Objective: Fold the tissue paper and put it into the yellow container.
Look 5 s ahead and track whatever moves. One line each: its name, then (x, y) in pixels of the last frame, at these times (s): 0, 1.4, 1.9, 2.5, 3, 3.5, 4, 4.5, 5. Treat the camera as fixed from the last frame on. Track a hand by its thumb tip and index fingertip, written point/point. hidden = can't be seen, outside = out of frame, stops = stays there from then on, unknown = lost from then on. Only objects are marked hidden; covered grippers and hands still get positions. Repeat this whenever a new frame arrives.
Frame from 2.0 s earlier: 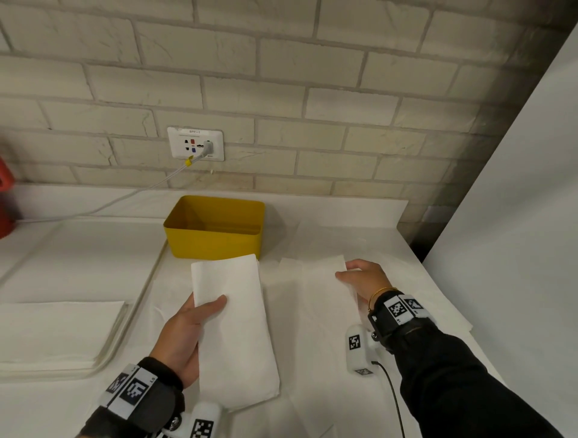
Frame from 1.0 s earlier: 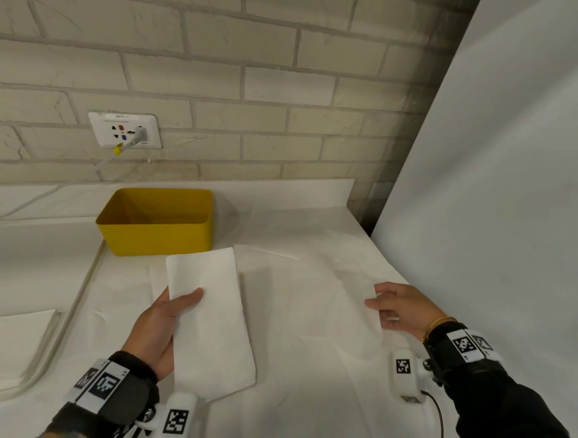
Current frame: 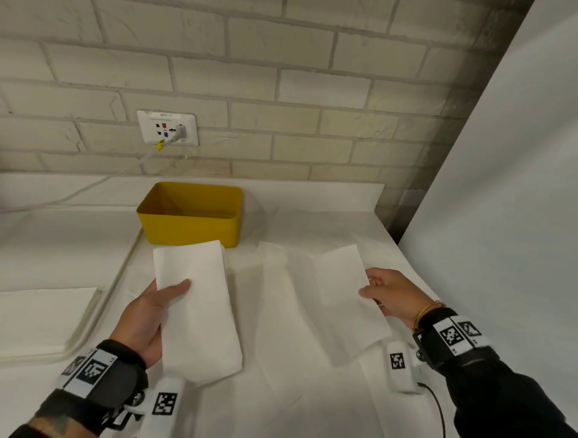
stack of folded white tissues: (197, 311) (194, 321) (204, 315) (202, 312) (200, 305) (209, 300) (212, 294) (193, 283) (209, 299)
white tissue sheet: (330, 303) (299, 314) (249, 282) (249, 294) (262, 278) (234, 300) (233, 295) hidden hidden
left hand: (189, 283)/(193, 268) (197, 286)/(203, 268) (221, 267)/(237, 264) (223, 264)/(232, 264) (209, 250)/(227, 254) (186, 240)/(225, 248) (201, 248)/(230, 255) (185, 239)/(208, 241) (190, 228)/(218, 239)
right hand: (359, 292)/(350, 282) (319, 266)/(322, 265) (232, 278)/(233, 277) (266, 264)/(286, 245) (278, 252)/(279, 254) (243, 259)/(237, 257) (244, 265)/(240, 270) (237, 327)/(253, 289) (231, 309)/(226, 296)

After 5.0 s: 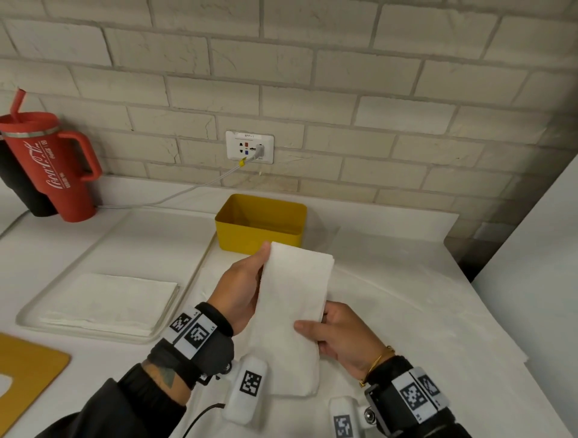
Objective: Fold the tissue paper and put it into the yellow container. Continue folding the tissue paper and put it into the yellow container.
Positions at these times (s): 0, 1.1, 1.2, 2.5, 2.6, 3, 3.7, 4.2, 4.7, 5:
stack of folded white tissues: (291, 316) (290, 272) (284, 261) (235, 220) (236, 224) (239, 229) (239, 229) (239, 229) hidden hidden
white tissue sheet: hidden hidden hidden (269, 296) (269, 296) (269, 296) (256, 260) (322, 354) (339, 417) (332, 424)
left hand: (268, 243)/(291, 256) (275, 255)/(270, 217) (260, 233)/(262, 218) (216, 218)/(215, 225) (214, 220)/(213, 228) (198, 230)/(194, 244) (201, 276)/(204, 264) (267, 332)/(259, 333) (294, 413)/(283, 380) (293, 420)/(288, 380)
right hand: (296, 326)/(291, 311) (304, 279)/(296, 273) (296, 269)/(289, 259) (244, 235)/(258, 240) (255, 240)/(258, 242) (275, 235)/(288, 243) (254, 230)/(259, 227) (364, 304)/(371, 306) (377, 390)/(384, 365) (354, 421)/(348, 365)

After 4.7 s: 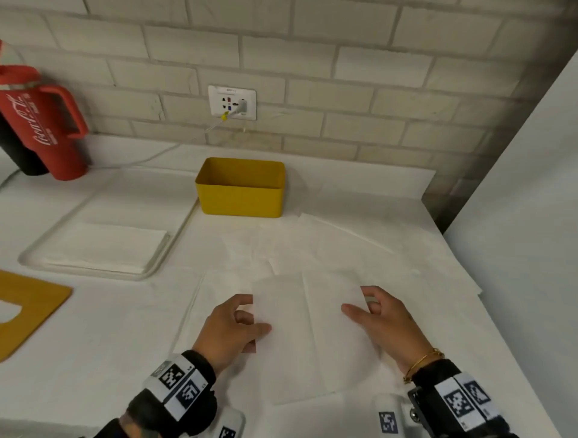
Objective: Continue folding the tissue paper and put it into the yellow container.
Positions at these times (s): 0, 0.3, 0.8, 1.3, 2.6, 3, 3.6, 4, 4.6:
white tissue sheet: (312, 336) (303, 339) (288, 331) (291, 307) (248, 292) (248, 295) (253, 283) (266, 304) (285, 293)
white tissue sheet: hidden hidden hidden hidden (342, 289) (361, 287) (342, 296) (290, 276) (290, 291)
left hand: (270, 328)/(262, 305) (270, 335)/(266, 305) (274, 320)/(272, 301) (271, 267)/(288, 278) (235, 273)/(240, 259) (235, 273)/(241, 259) (240, 268)/(246, 246) (270, 247)/(283, 257) (264, 261)/(282, 259)
right hand: (342, 309)/(350, 292) (316, 325)/(315, 286) (307, 319)/(312, 320) (270, 295)/(263, 275) (375, 268)/(381, 270) (361, 275)/(365, 262) (339, 272)/(344, 271) (270, 279)/(272, 264) (311, 249)/(321, 253)

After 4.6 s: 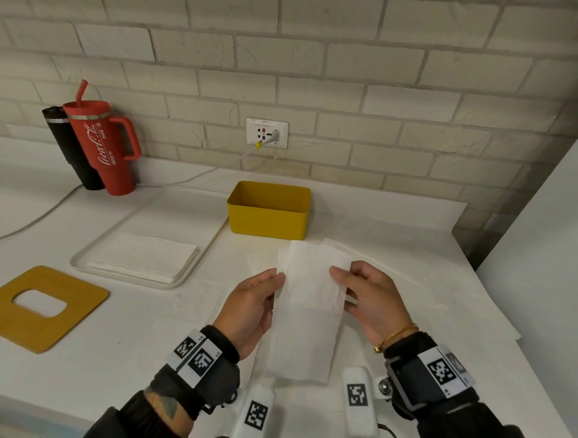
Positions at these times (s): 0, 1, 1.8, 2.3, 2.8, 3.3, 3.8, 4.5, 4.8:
white tissue sheet: (303, 314) (310, 289) (307, 284) (289, 291) (252, 303) (254, 305) (263, 315) (270, 324) (268, 321)
white tissue sheet: (307, 312) (313, 289) (309, 284) (289, 291) hidden hidden hidden hidden hidden
white tissue sheet: hidden hidden hidden hidden hidden (350, 289) (361, 305) (391, 327) (376, 317)
left hand: (284, 280)/(301, 279) (283, 261)/(297, 244) (288, 255)/(300, 251) (272, 241)/(285, 243) (237, 261)/(255, 263) (246, 280)/(255, 266) (257, 288)/(264, 277) (264, 298)/(271, 287) (260, 294)/(268, 284)
right hand: (331, 272)/(340, 276) (334, 248)/(330, 248) (328, 248)/(326, 248) (287, 294)/(285, 281) (254, 337)/(253, 319) (333, 302)/(332, 309) (374, 303)/(383, 315) (405, 320)/(409, 316) (383, 285)/(381, 277)

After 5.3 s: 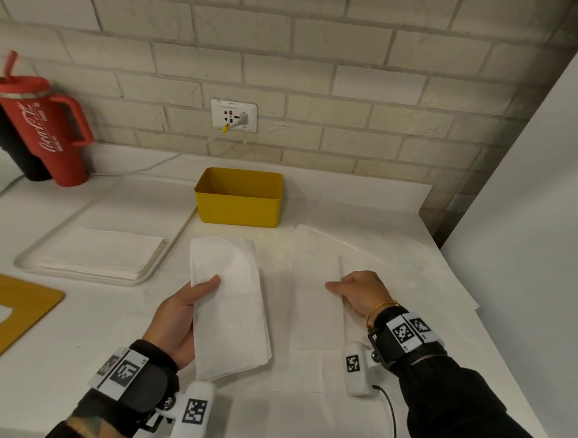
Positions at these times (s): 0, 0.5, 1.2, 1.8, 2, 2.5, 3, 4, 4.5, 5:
white tissue sheet: (230, 307) (246, 306) (236, 299) (255, 291) (256, 292) (251, 287) (248, 291) (223, 293) (224, 298) (238, 304)
white tissue sheet: (317, 303) (269, 283) (286, 266) (257, 288) (257, 289) (251, 284) hidden hidden hidden hidden
white tissue sheet: hidden hidden hidden hidden hidden hidden hidden (322, 263) (339, 261) (353, 321)
left hand: (219, 280)/(229, 270) (248, 261)/(265, 261) (223, 258)/(238, 251) (217, 249)/(249, 249) (217, 246)/(250, 248) (225, 246)/(249, 250) (208, 239)/(238, 238) (200, 256)/(216, 250) (202, 260)/(217, 253) (219, 265)/(233, 259)
right hand: (325, 283)/(337, 291) (248, 275)/(251, 272) (303, 257)/(300, 247) (275, 252)/(271, 257) (272, 254)/(269, 260) (252, 288)/(256, 277) (249, 301)/(249, 291) (337, 224)/(341, 225) (371, 226)/(379, 222) (372, 272)/(382, 266)

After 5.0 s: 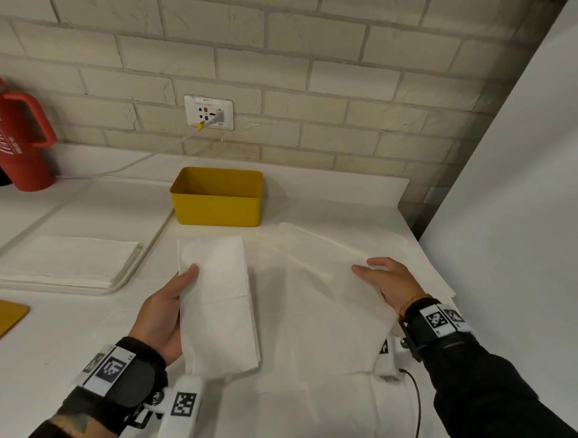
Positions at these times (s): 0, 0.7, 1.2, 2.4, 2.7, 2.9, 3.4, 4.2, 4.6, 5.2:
white tissue sheet: (219, 307) (223, 306) (239, 307) (236, 311) (226, 317) (225, 317) (219, 298) (221, 304) (216, 308) (209, 309)
white tissue sheet: (336, 316) (343, 301) (350, 305) (265, 291) (263, 294) (262, 296) (270, 284) (263, 296) (262, 290) (256, 288)
left hand: (196, 268)/(211, 262) (202, 266)/(215, 259) (221, 265)/(234, 261) (237, 258)/(259, 260) (238, 273)/(249, 265) (235, 267)/(251, 266) (207, 248)/(226, 248) (223, 246)/(232, 233) (228, 250)/(234, 255) (230, 248)/(229, 253)
right hand: (353, 267)/(363, 260) (374, 260)/(388, 257) (383, 292)/(393, 258) (239, 280)/(241, 266) (276, 249)/(286, 246) (278, 254)/(286, 262) (292, 243)/(292, 246) (282, 248)/(285, 248) (287, 246)/(279, 245) (277, 239)/(276, 243)

